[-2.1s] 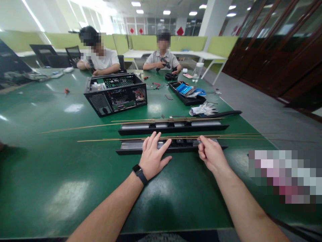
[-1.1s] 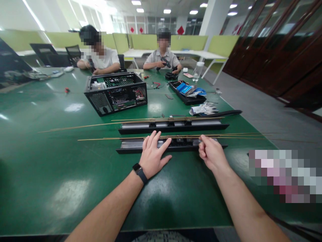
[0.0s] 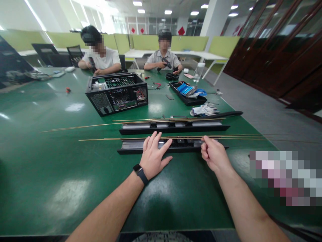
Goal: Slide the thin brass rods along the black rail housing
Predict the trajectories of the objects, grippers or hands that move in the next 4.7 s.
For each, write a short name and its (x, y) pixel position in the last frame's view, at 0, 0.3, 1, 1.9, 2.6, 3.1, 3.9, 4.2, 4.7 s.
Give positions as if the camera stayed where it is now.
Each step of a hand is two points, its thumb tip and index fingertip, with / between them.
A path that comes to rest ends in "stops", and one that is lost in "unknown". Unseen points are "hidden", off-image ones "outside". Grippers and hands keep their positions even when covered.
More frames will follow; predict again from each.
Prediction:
thin brass rod: (199, 137) (199, 136) (200, 137) (202, 137) (201, 137) (200, 137) (200, 137) (200, 137) (193, 137)

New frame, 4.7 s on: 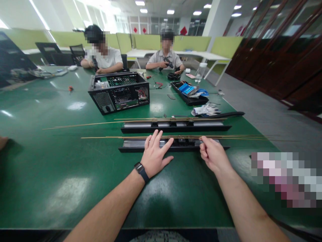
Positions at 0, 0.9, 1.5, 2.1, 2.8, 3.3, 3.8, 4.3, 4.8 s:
thin brass rod: (194, 136) (186, 136) (179, 137) (174, 137) (165, 137) (160, 137) (157, 137) (155, 137) (154, 137)

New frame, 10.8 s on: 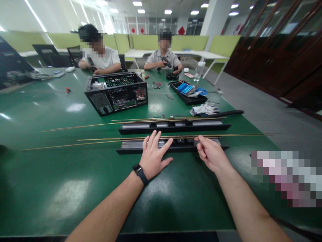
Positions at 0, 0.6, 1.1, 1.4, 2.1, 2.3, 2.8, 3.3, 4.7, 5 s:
right hand: (198, 135)/(196, 139) (204, 133)/(203, 138) (204, 134)/(204, 138) (201, 134)/(199, 138) (202, 135)/(201, 138) (204, 135)/(203, 138) (203, 135)/(202, 138) (201, 135)/(200, 139) (202, 134)/(201, 138) (205, 134)/(204, 138)

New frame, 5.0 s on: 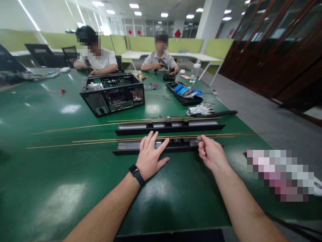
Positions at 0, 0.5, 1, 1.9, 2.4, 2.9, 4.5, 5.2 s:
right hand: (201, 133)/(199, 138) (200, 134)/(199, 138) (199, 135)/(197, 138) (202, 134)/(199, 138) (229, 139)/(224, 146) unknown

